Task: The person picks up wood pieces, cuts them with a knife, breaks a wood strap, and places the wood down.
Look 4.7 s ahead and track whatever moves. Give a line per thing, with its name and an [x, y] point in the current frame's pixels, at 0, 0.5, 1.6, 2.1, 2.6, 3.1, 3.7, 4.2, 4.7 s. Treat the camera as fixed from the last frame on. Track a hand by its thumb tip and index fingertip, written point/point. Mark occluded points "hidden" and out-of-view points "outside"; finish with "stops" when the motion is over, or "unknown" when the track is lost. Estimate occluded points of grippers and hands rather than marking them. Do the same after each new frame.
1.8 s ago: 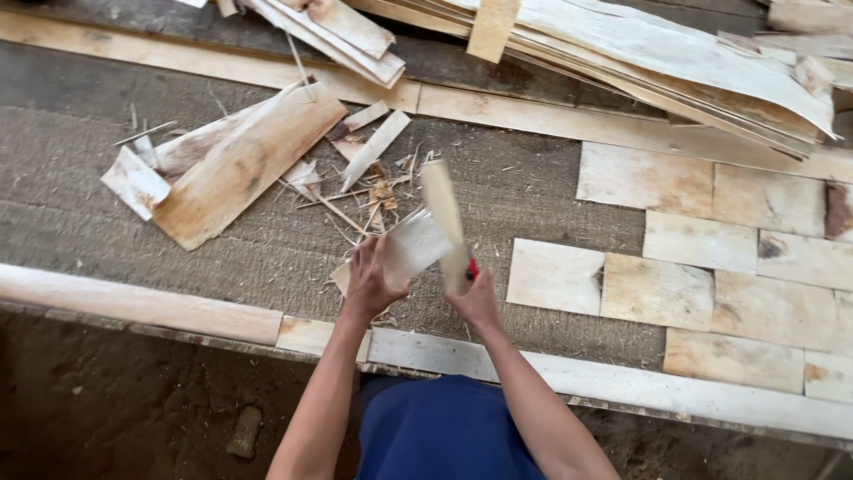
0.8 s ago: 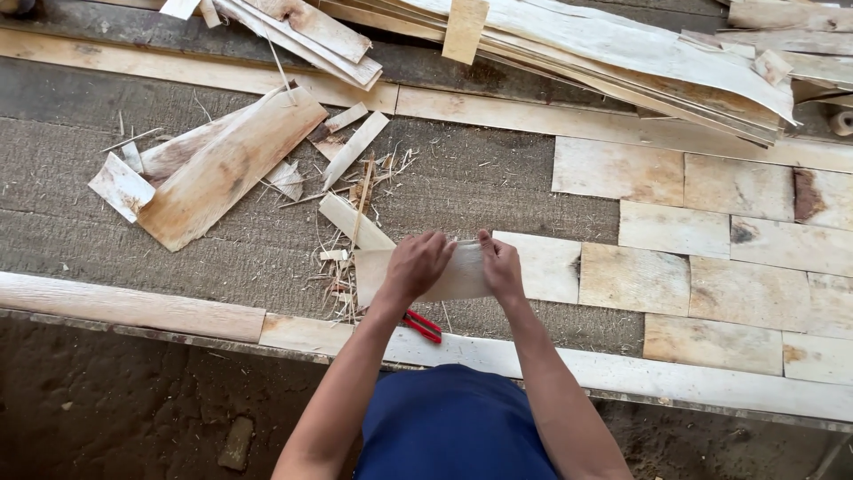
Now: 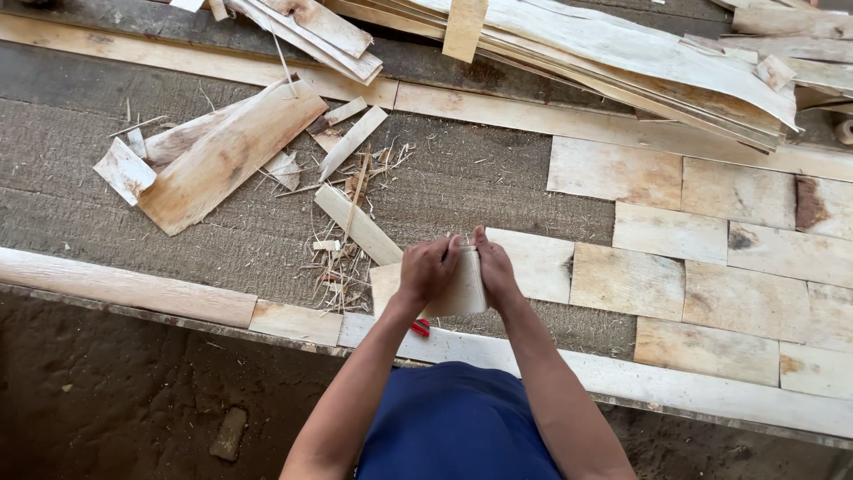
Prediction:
rectangular wood veneer sheet: [429, 285] [419, 285] [432, 291] [427, 263] [421, 259] [385, 268] [351, 261] [390, 249] [395, 253]
red utility knife: [420, 327] [420, 327] [420, 327] [420, 327] [420, 327] [420, 327] [400, 304] [471, 260] [435, 234]
left hand: [460, 240]/[447, 260] [448, 240]/[437, 255] [456, 257]/[457, 246] [459, 260]/[459, 258] [446, 301]/[458, 242] [410, 294]/[403, 248] [383, 283]/[367, 239] [418, 270]/[409, 231] [420, 272]/[417, 236]
right hand: [478, 227]/[470, 262] [459, 244]/[464, 236] [452, 266]/[451, 261] [481, 237]/[475, 243] [479, 255]/[478, 239] [462, 254]/[456, 250] [409, 316]/[416, 307] [475, 266]/[477, 283] [436, 249]/[442, 257]

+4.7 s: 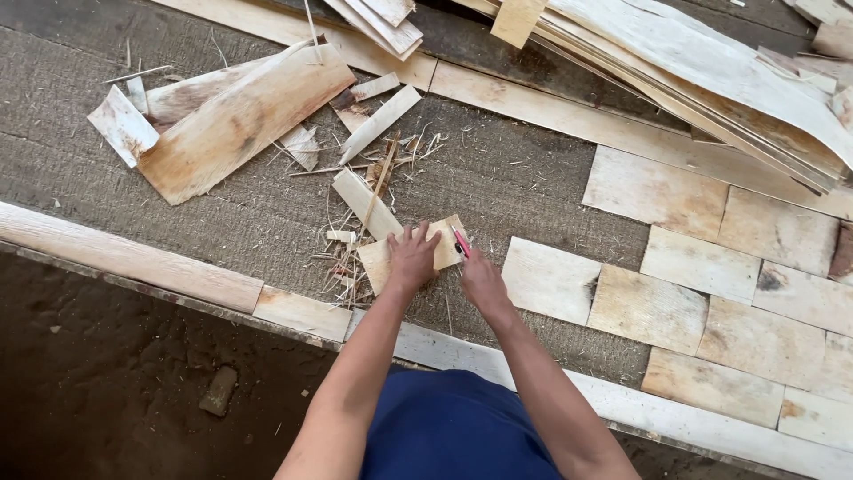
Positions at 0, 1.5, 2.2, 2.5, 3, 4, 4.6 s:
rectangular wood veneer sheet: [413, 253] [412, 254] [412, 255] [412, 254] [411, 255] [424, 262] [459, 276]
red utility knife: [461, 244] [452, 234] [458, 248] [464, 257] [467, 271] [466, 320] [466, 320]
left hand: [437, 277]/[439, 238] [434, 275]/[437, 237] [436, 276]/[435, 238] [437, 277]/[435, 239] [437, 277]/[436, 238] [438, 294]/[454, 233] [467, 313]/[491, 246]
right hand: [462, 262]/[466, 269] [455, 258]/[454, 260] [463, 268]/[461, 272] [469, 283]/[467, 284] [475, 296]/[472, 298] [500, 255]/[490, 263] [525, 251]/[505, 275]

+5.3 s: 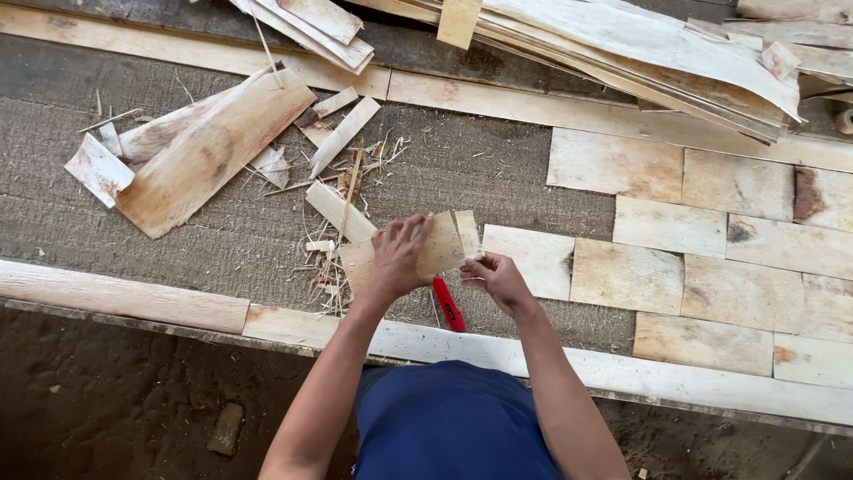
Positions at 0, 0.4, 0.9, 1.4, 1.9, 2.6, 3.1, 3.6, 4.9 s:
rectangular wood veneer sheet: [407, 251] [402, 253] [374, 255] [379, 250] [375, 254] [377, 255] [377, 255] [377, 254] [370, 259]
red utility knife: [448, 304] [448, 304] [439, 291] [442, 256] [431, 245] [431, 251] [432, 256] [436, 262] [443, 315]
small veneer offcut strip: [468, 235] [464, 233] [419, 230] stops
left hand: [431, 281]/[430, 218] [431, 282]/[426, 219] [403, 274]/[390, 226] [414, 269]/[398, 226] [412, 258]/[415, 224] [413, 259]/[415, 224] [412, 259]/[415, 224] [412, 258]/[414, 224] [422, 267]/[403, 215]
right hand: [465, 260]/[464, 264] [471, 254]/[465, 258] [438, 311]/[449, 293] [436, 266]/[444, 277] [430, 260]/[439, 267] [428, 267]/[439, 277] [431, 271]/[440, 282] [434, 275]/[444, 286] [437, 288]/[443, 288]

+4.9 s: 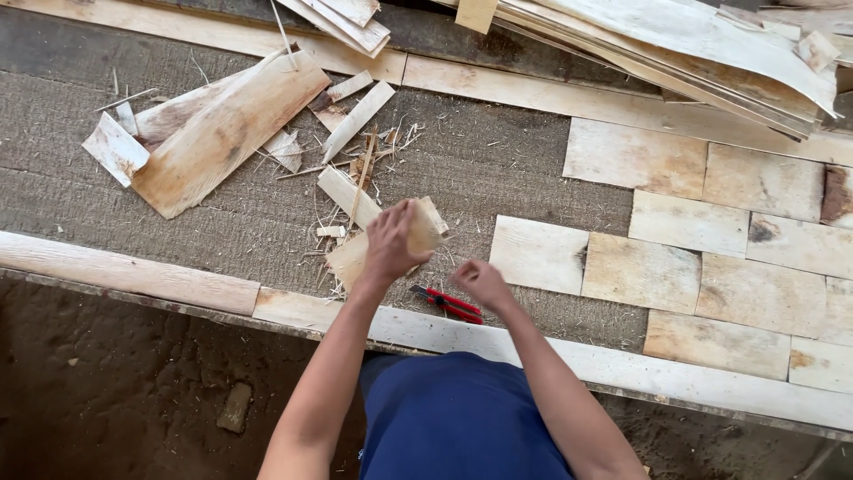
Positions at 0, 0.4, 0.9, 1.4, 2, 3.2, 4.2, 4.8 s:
rectangular wood veneer sheet: [380, 247] [382, 253] [413, 251] [396, 236] stops
red utility knife: [452, 305] [443, 295] [471, 293] [475, 259] [453, 238] [456, 248] [454, 248] [455, 272]
small veneer offcut strip: [435, 216] [435, 216] [427, 209] [387, 156] stops
left hand: [432, 257]/[415, 204] [426, 271]/[426, 222] [462, 267]/[462, 237] [436, 250]/[429, 205] [436, 246]/[430, 209] [437, 245]/[430, 208] stops
right hand: [447, 278]/[453, 278] [453, 313]/[456, 301] [472, 310]/[479, 306] [462, 277]/[472, 276] [444, 251]/[453, 264] [446, 266]/[456, 275] [447, 268]/[457, 276] [450, 287]/[462, 283]

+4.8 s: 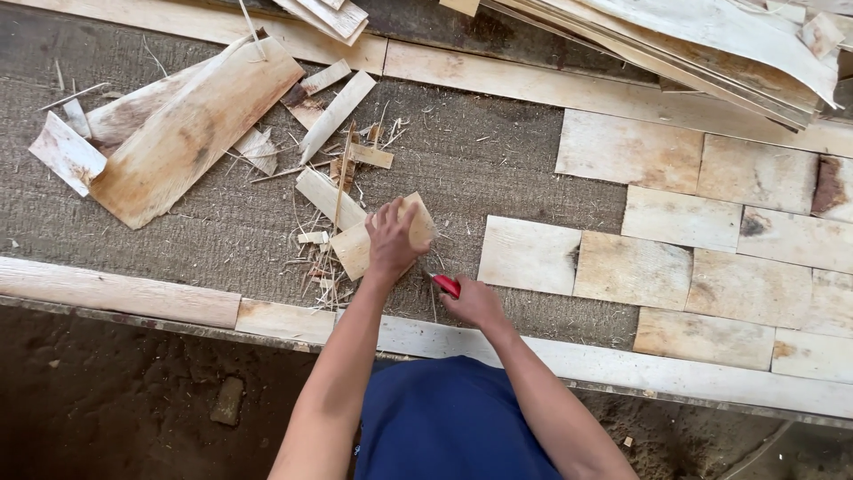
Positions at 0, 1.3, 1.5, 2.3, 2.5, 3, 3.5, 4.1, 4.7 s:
rectangular wood veneer sheet: [382, 237] [407, 297] [403, 307] [393, 314] [386, 308] [391, 312] [392, 319] [385, 312] [401, 316]
red utility knife: [445, 284] [464, 305] stops
left hand: [429, 246]/[416, 206] [450, 267]/[450, 264] [450, 271]/[451, 269] [450, 280]/[449, 278] [446, 282]/[446, 278] stops
right hand: [440, 298]/[453, 290] [460, 258]/[456, 270] [460, 263]/[456, 272] [457, 284]/[452, 274] [456, 278]/[450, 280] [456, 279]/[451, 283] [456, 289]/[450, 279] [451, 275]/[451, 282] [453, 271]/[449, 273]

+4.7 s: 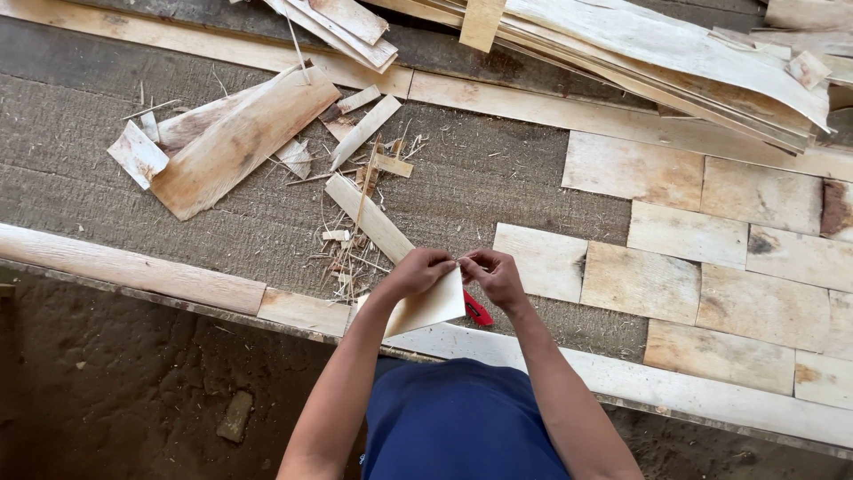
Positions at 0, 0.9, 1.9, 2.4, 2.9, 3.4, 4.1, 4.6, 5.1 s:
rectangular wood veneer sheet: [412, 300] [363, 288] [359, 264] [358, 272] [362, 276] [355, 270] [356, 275] [348, 268] [412, 240]
red utility knife: [476, 309] [476, 309] [476, 309] [476, 309] [476, 309] [476, 309] [476, 309] [456, 289] [489, 291]
left hand: [451, 270]/[455, 273] [419, 268]/[422, 270] [412, 266]/[411, 265] [412, 267]/[413, 266] [414, 258]/[418, 259] [409, 265]/[412, 264] [399, 251]/[405, 252] [368, 228]/[370, 227] [359, 228]/[360, 214]
right hand: [462, 260]/[458, 263] [430, 270]/[426, 264] [427, 246]/[422, 268] [419, 261]/[421, 261] [420, 261]/[417, 253] [419, 265]/[417, 266] [433, 260]/[432, 253] [457, 307]/[464, 292] [473, 293]/[472, 293]

